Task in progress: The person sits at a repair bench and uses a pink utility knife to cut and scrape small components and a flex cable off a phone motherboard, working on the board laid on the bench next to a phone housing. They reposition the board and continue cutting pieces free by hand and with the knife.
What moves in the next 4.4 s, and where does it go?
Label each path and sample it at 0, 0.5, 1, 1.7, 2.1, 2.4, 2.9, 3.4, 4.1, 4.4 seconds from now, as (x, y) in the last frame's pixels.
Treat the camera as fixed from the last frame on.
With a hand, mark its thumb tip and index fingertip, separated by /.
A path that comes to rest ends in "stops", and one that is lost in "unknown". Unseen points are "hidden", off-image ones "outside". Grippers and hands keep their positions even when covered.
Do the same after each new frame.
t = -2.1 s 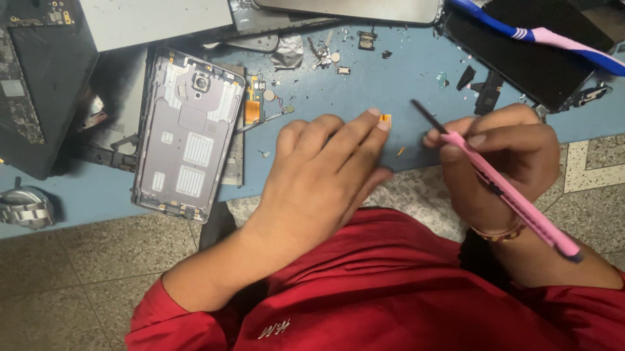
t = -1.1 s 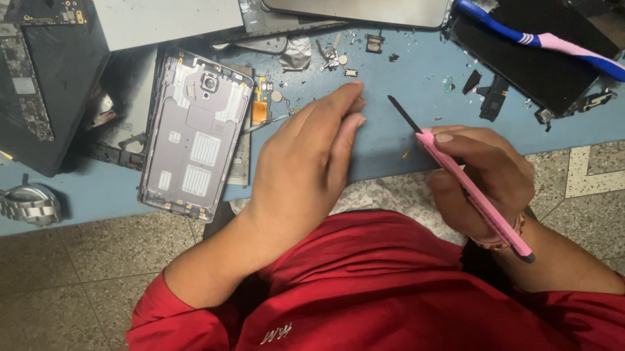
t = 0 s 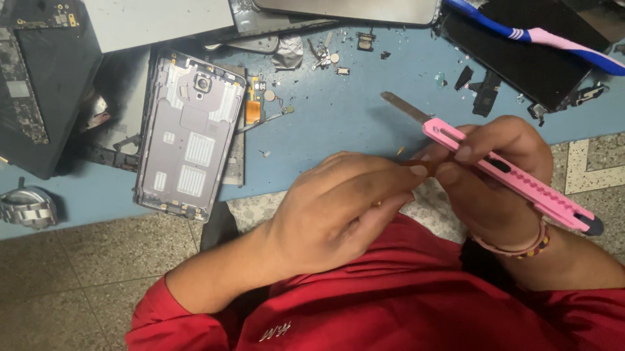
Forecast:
pink utility knife: (493, 166) (486, 170) (464, 175) (455, 181) (464, 166) (461, 165) (456, 183) (461, 176) (466, 165) (452, 173)
orange and black flex cable: (412, 166) (382, 185) (382, 176) (338, 182) (360, 170) (380, 186) (387, 188) (363, 177) (344, 182) (344, 181)
left hand: (401, 199)/(410, 179) (394, 194)/(397, 171) (386, 177)/(386, 169) (377, 172)/(379, 159) (375, 170)/(376, 144) (374, 172)/(371, 147) (380, 179)/(377, 166) (386, 189)/(385, 175) (380, 181)/(386, 170) (378, 184)/(386, 168)
right hand: (447, 169)/(465, 155) (434, 177)/(457, 165) (411, 169)/(440, 157) (401, 169)/(429, 162) (417, 166)/(441, 149) (409, 179)/(440, 161) (399, 191)/(430, 187) (408, 182)/(429, 167) (416, 164)/(438, 147) (401, 169)/(419, 152)

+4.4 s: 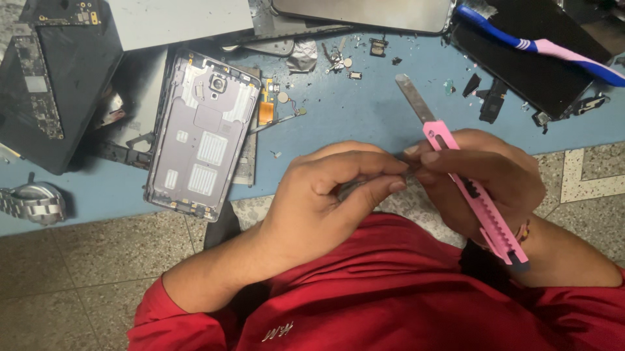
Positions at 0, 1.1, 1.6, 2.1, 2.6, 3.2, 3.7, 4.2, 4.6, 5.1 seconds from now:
pink utility knife: (463, 177) (461, 185) (462, 183) (483, 168) (486, 172) (465, 141) (510, 127) (563, 129) (517, 173) (508, 174)
orange and black flex cable: (356, 183) (357, 187) (360, 191) (360, 178) (363, 180) (390, 148) (381, 137) (311, 81) (323, 103) (323, 103)
left hand: (391, 186)/(399, 172) (392, 185)/(397, 173) (395, 191)/(402, 178) (391, 189)/(402, 174) (391, 188)/(386, 164) (378, 170)/(387, 149) (371, 167)/(379, 138) (362, 137)/(362, 107) (403, 179)/(403, 142) (406, 181)/(405, 131)
right hand: (413, 173)/(431, 157) (409, 188)/(419, 168) (413, 182)/(420, 173) (450, 166)/(433, 158) (434, 182)/(447, 159) (422, 126)/(442, 123) (465, 116)/(483, 102) (589, 156)/(533, 103) (491, 155)/(503, 142) (468, 179)/(493, 159)

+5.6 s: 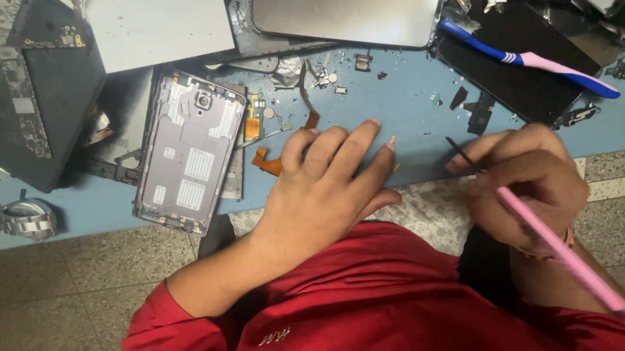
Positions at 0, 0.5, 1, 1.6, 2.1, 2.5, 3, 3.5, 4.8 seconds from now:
pink utility knife: (535, 222) (506, 195) (503, 188) (494, 198) (495, 190) (490, 197) (486, 205) (497, 197) (510, 187)
small orange connector strip: (393, 141) (389, 139) (388, 138) (381, 139) stops
left hand: (393, 199)/(387, 151) (393, 195)/(381, 149) (390, 195)/(381, 144) (389, 191)/(376, 143) (386, 184)/(374, 144) (380, 184)/(374, 151) (379, 180)/(375, 150) (375, 182)/(371, 154) (272, 179)/(251, 140)
right hand: (466, 178)/(486, 176) (425, 170)/(440, 152) (421, 162)/(438, 150) (413, 172)/(426, 158) (413, 164)/(422, 153) (409, 170)/(418, 156) (407, 176)/(418, 159) (436, 157)/(445, 141) (452, 152)/(474, 137)

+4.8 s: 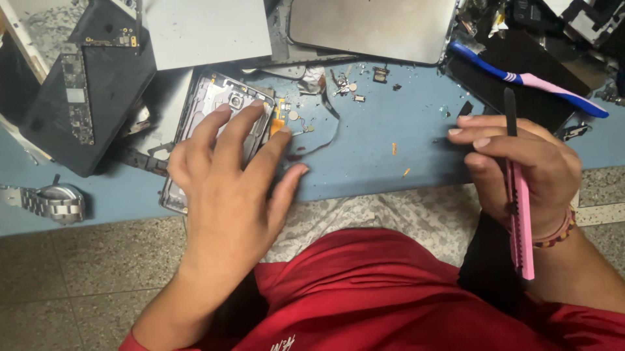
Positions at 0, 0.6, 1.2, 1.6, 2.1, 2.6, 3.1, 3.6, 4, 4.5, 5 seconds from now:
pink utility knife: (518, 185) (511, 179) (539, 185) (546, 181) (537, 180) (536, 190) (491, 186) (484, 176) (490, 179) stops
L-shaped phone motherboard: (75, 86) (75, 86) (55, 69) (312, 132) (397, 125) (391, 123) stops
left hand: (299, 172)/(283, 135) (97, 133)/(63, 101) (66, 128)/(45, 116) (281, 187)/(264, 171) (380, 157)/(390, 129) (382, 158)/(381, 136) (396, 191)/(398, 142) (395, 185)/(399, 137) (397, 187)/(401, 139) stops
right hand: (465, 153)/(485, 140) (455, 145)/(478, 137) (496, 158)/(504, 139) (505, 156)/(514, 136) (492, 156)/(501, 138) (498, 174)/(482, 141) (436, 156)/(445, 143) (422, 151)/(432, 141) stops

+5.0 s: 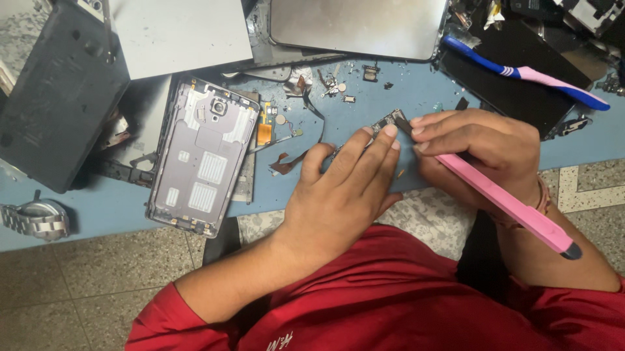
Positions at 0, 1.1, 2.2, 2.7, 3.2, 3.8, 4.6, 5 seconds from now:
pink utility knife: (485, 185) (476, 190) (476, 191) (475, 189) (472, 192) (474, 203) (454, 214) (453, 213)
left hand: (393, 195)/(393, 147) (393, 197)/(392, 147) (392, 196)/(392, 147) (395, 195)/(394, 147) (388, 205)/(385, 160) (377, 197)/(370, 160) (377, 195)/(367, 164) (375, 193)/(365, 162)
right hand: (412, 156)/(425, 148) (410, 160)/(423, 151) (411, 160)/(424, 152) (412, 158)/(426, 148) (413, 159)/(424, 149) (407, 174)/(420, 164) (395, 187)/(406, 178) (393, 188)/(404, 178)

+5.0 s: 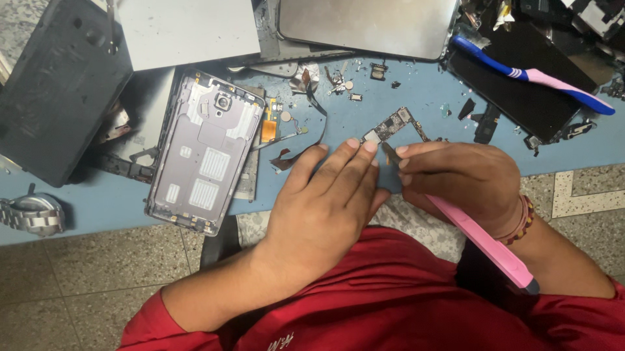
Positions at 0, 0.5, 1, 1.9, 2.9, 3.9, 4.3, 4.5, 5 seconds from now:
pink utility knife: (459, 216) (459, 216) (454, 220) (455, 221) (460, 213) (461, 210) (463, 209) (463, 209) (469, 209)
right hand: (397, 189)/(410, 180) (398, 184)/(409, 175) (399, 190)/(401, 184) (395, 195)/(400, 189) (398, 178)/(406, 172) (402, 171)/(417, 166) (397, 170)/(418, 165) (398, 170)/(418, 165) (404, 163)/(424, 158)

